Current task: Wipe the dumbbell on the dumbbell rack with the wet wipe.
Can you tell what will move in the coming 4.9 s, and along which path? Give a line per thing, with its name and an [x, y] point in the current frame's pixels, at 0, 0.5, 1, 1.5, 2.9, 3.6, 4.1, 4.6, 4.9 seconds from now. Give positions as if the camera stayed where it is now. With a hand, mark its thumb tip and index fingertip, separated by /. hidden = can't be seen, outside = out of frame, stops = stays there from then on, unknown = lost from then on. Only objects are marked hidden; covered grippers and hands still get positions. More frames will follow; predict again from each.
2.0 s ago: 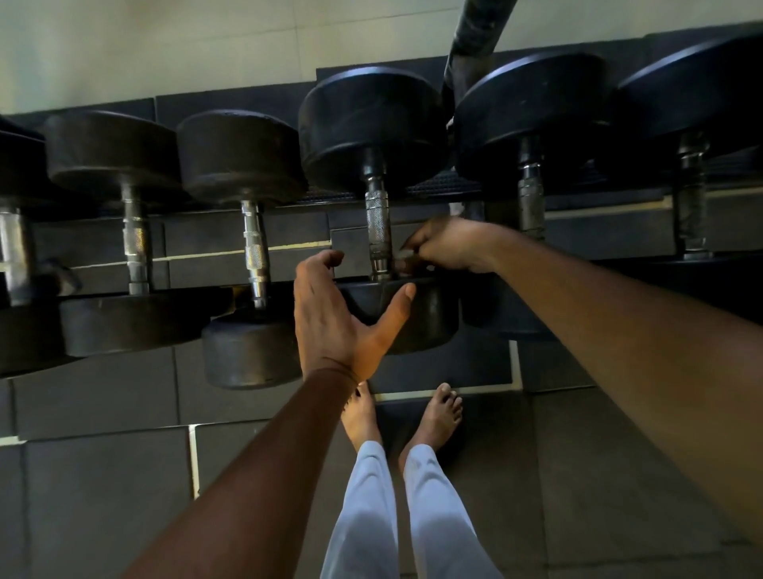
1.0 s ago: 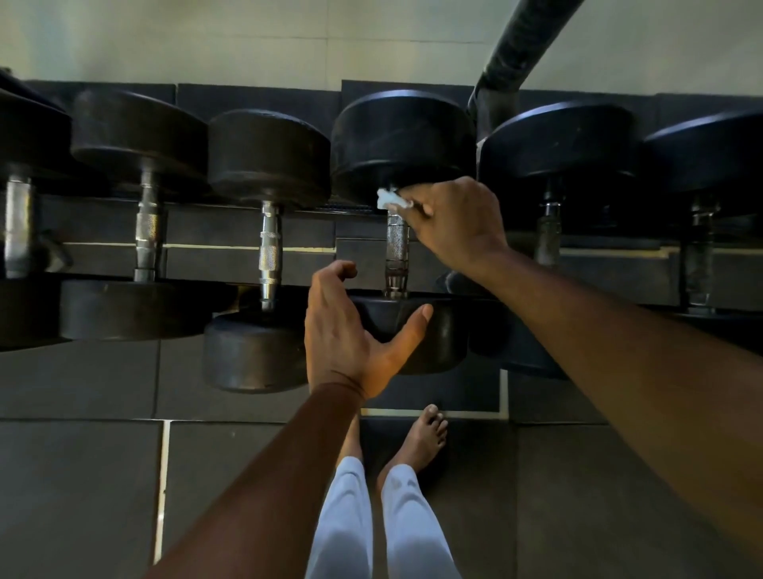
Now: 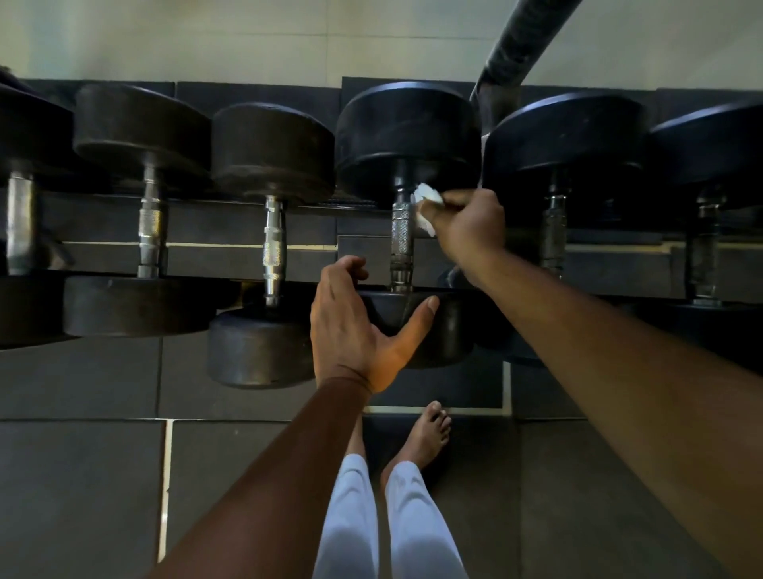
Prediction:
crumpled white wet wipe: [426, 205] [425, 200] [419, 204] [419, 238] [385, 243] [384, 279] [426, 256] [591, 255] [626, 256]
left hand: [428, 300]/[365, 264] [427, 298]/[367, 267] [426, 297]/[369, 268] [426, 297]/[370, 270] [423, 299]/[339, 272] [419, 313]/[340, 280] [427, 310]/[348, 273] [652, 333]/[572, 265] [645, 314]/[540, 262]
right hand: [413, 196]/[422, 204] [425, 203]/[417, 203] [409, 197]/[413, 197] [407, 260]/[410, 262] [385, 235]/[378, 235] [384, 276]/[384, 279] [425, 247]/[427, 245] [594, 258]/[589, 243] [631, 270]/[616, 248]

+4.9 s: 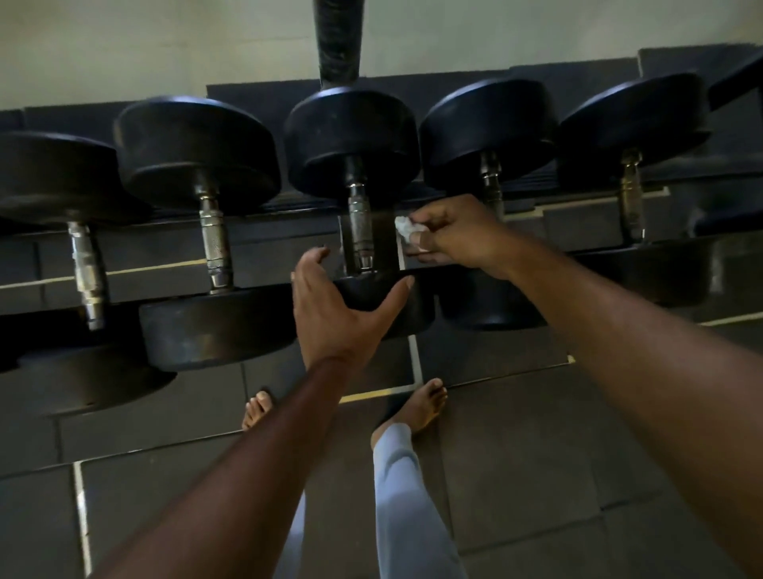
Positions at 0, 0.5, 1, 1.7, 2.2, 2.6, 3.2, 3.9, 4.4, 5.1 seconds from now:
crumpled white wet wipe: [410, 230] [354, 234] [359, 245] [364, 260] [365, 262] [374, 261] [369, 260] [363, 258] [348, 190] [343, 200]
left hand: [404, 280]/[327, 248] [400, 279]/[327, 248] [398, 279]/[323, 254] [377, 285]/[333, 261] [343, 284]/[331, 268] [345, 283]/[333, 273] [344, 284]/[333, 275] [347, 283]/[337, 279] stops
right hand: [413, 242]/[404, 225] [362, 243]/[352, 229] [340, 274]/[351, 244] [371, 258]/[373, 258] [369, 264]/[374, 263] [373, 259]/[372, 260] [378, 264]/[373, 265] [358, 269]/[365, 253] [346, 189]/[353, 182] [333, 197]/[340, 192]

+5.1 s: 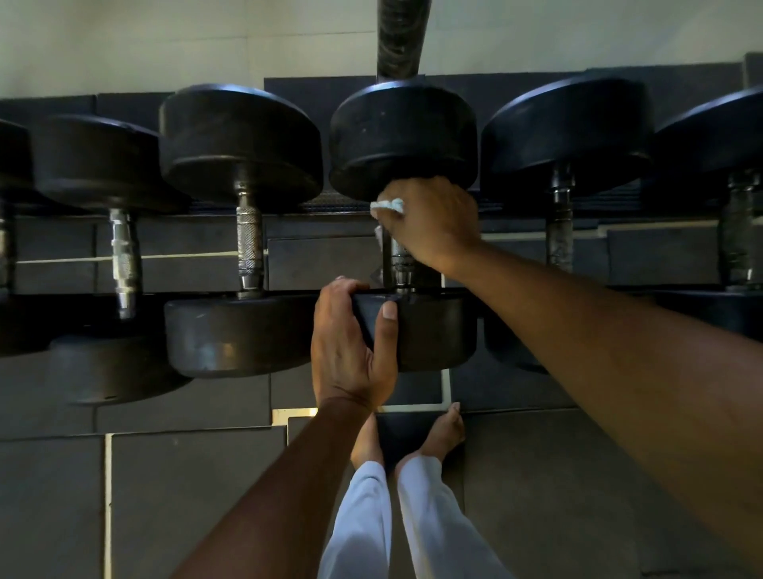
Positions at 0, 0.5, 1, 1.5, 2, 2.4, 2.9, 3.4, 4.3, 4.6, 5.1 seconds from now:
crumpled white wet wipe: [387, 207] [413, 205] [423, 204] [419, 216] [422, 275] [415, 250] [364, 211] [372, 247] [376, 231] [380, 236] [385, 260]
left hand: [384, 302]/[374, 295] [384, 302]/[373, 295] [383, 303]/[371, 294] [384, 303]/[370, 293] [383, 305]/[369, 295] [382, 303]/[369, 296] [388, 303]/[351, 280] [390, 306]/[346, 282] stops
right hand: [377, 202]/[385, 197] [408, 206]/[415, 211] [420, 228]/[410, 199] [411, 201]/[409, 207] [411, 272]/[409, 275] [417, 259]/[419, 258] [373, 205]/[381, 214] [389, 231]/[379, 234] [378, 233]/[364, 219] [386, 228]/[382, 211] [382, 263]/[377, 265]

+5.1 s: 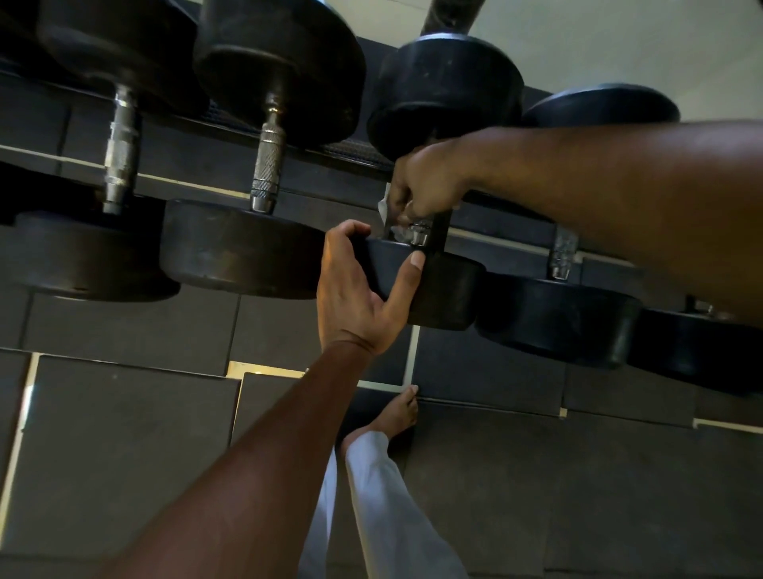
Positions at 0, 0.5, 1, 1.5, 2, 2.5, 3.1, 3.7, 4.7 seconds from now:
crumpled white wet wipe: [403, 217] [436, 219] [592, 238] [588, 248] [586, 262] [584, 274] [563, 273] [566, 268] [555, 204]
left hand: [415, 255]/[369, 231] [424, 262]/[376, 230] [612, 305]/[558, 246] [627, 318]/[561, 264] [627, 317]/[551, 262] [616, 317]/[551, 263] [619, 318]/[549, 268] [618, 317]/[546, 269] [624, 319]/[555, 272]
right hand: [401, 219]/[392, 222] [428, 221]/[434, 206] [593, 236]/[585, 226] [594, 257]/[588, 237] [552, 261]/[537, 258] [587, 282]/[582, 273] [560, 277]/[553, 267] [570, 274]/[565, 265] [558, 203]/[553, 204]

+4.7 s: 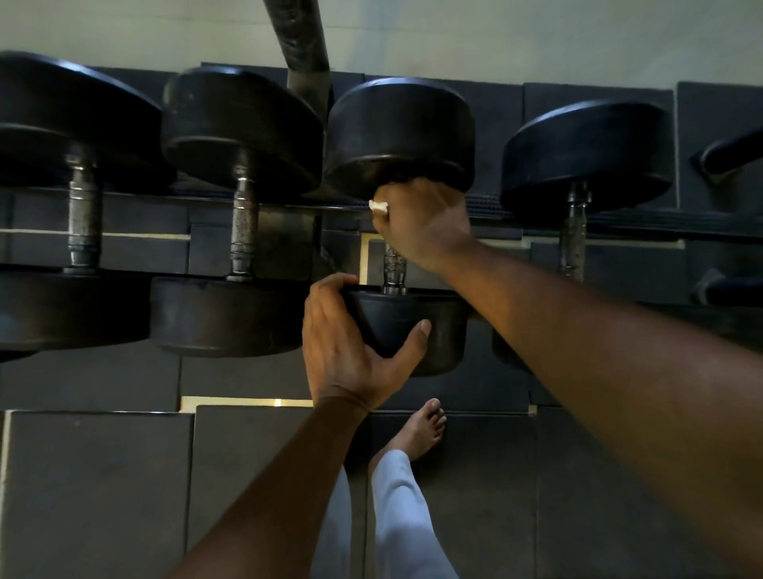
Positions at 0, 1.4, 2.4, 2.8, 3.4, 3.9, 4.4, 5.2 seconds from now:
crumpled white wet wipe: [379, 207] [410, 215] [372, 217] [377, 242] [374, 270] [439, 257] [604, 268] hidden
left hand: [422, 321]/[354, 281] [416, 320]/[354, 287] [420, 320]/[339, 286] [418, 323]/[326, 285] [419, 333]/[328, 284] [454, 331]/[373, 266] [648, 337]/[539, 266] [637, 328]/[545, 275]
right hand: [378, 206]/[381, 206] [408, 222]/[403, 216] [377, 201]/[373, 206] [377, 222]/[375, 228] [368, 277]/[367, 273] [444, 259]/[449, 245] [608, 265]/[607, 253] [548, 284]/[537, 275]

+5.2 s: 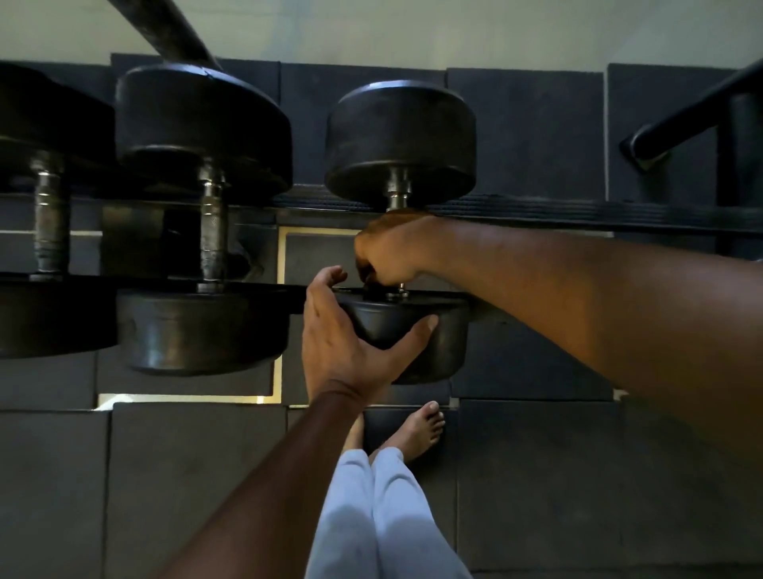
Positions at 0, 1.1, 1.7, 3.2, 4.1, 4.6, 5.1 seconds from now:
crumpled white wet wipe: hidden [408, 278] [393, 282] [410, 214] [408, 252] [400, 260] [371, 222]
left hand: [424, 322]/[343, 269] [421, 319]/[348, 279] [423, 320]/[349, 278] [421, 320]/[353, 281] [420, 318]/[356, 285] [421, 320]/[354, 283] [421, 316]/[336, 291]
right hand: [376, 277]/[369, 269] [406, 283]/[400, 274] [398, 283]/[395, 277] [410, 208]/[417, 203] [409, 253]/[403, 251] [401, 266]/[407, 253] [369, 214]/[368, 211]

